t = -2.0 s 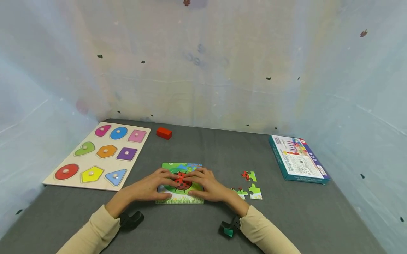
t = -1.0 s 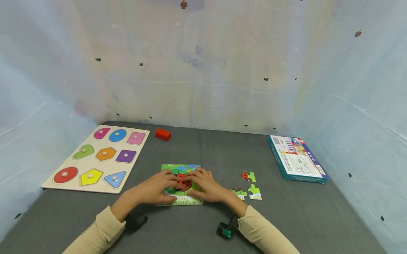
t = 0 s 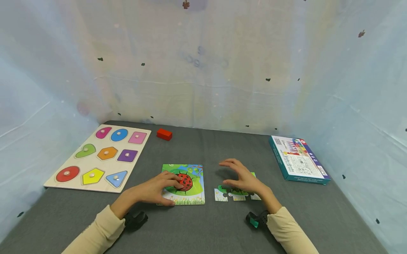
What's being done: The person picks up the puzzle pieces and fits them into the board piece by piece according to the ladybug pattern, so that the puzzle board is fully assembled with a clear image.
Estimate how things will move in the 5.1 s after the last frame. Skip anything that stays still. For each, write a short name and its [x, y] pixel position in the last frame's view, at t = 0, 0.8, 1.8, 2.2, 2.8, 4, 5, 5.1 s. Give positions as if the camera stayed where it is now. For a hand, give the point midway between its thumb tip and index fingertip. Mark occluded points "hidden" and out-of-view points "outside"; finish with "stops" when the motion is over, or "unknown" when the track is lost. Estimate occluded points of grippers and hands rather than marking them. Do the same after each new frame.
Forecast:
red and green ladybug jigsaw piece: [254, 174] [249, 176] [245, 174] [228, 169] [199, 177] [196, 181] stops
right hand: [219, 175] [248, 177] [246, 176] [227, 172] [199, 180] [192, 185] [194, 185] [195, 186]

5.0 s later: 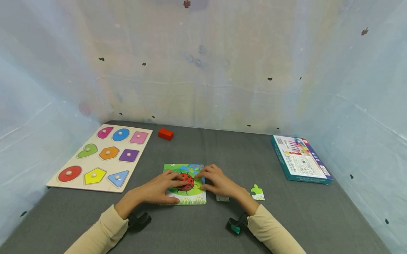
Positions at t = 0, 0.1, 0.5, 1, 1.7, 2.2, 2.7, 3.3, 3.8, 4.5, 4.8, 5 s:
white and dark green corner jigsaw piece: [223, 199] [223, 199] [223, 199] [223, 199] [223, 199] [223, 199] [223, 199] [223, 199] [221, 193] [221, 193] [215, 189] [205, 186]
left hand: [181, 193] [181, 193] [181, 194] [180, 196] [174, 194] [171, 192] stops
right hand: [195, 185] [196, 186] [198, 189] [196, 196] [197, 194] [198, 193] [198, 193] [210, 183] [219, 192] [219, 194] [213, 190] [204, 187]

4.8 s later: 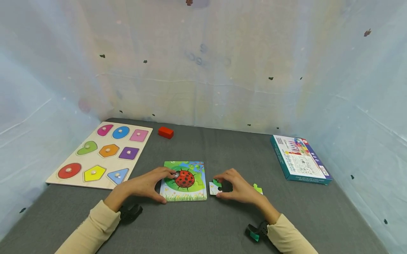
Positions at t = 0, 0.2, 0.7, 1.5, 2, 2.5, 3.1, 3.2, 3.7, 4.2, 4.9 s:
white and dark green corner jigsaw piece: [216, 188] [206, 185] [185, 186] [174, 190] [173, 190] [173, 190] [172, 190] stops
right hand: [213, 189] [204, 186] [182, 188] [170, 191] stops

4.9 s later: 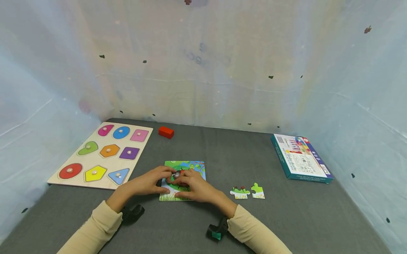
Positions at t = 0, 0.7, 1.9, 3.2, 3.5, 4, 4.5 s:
green and white edge jigsaw piece with red tips: [240, 193] [240, 193] [240, 193] [212, 185] [193, 189] [186, 191] [184, 192]
left hand: [166, 189] [174, 186] stops
right hand: [170, 192] [172, 192] [226, 182] [208, 187] [189, 192] [182, 194] [180, 193]

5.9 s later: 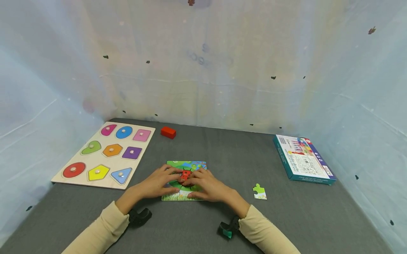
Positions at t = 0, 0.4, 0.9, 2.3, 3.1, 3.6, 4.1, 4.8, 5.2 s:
lime green and white corner jigsaw piece: [260, 192] [260, 192] [260, 192] [260, 192] [260, 192] [260, 191] [260, 191] [247, 189] [221, 186]
right hand: [183, 193] [182, 197] [183, 196] [182, 192] [184, 190] [225, 182] [255, 191] [247, 191] [222, 189]

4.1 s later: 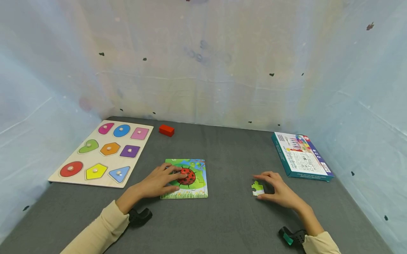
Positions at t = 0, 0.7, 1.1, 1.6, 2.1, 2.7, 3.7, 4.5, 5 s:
lime green and white corner jigsaw piece: [258, 188] [245, 187] [220, 184] [200, 187] [199, 188] stops
right hand: [254, 188] [245, 189] [220, 186] [200, 190] [197, 190] stops

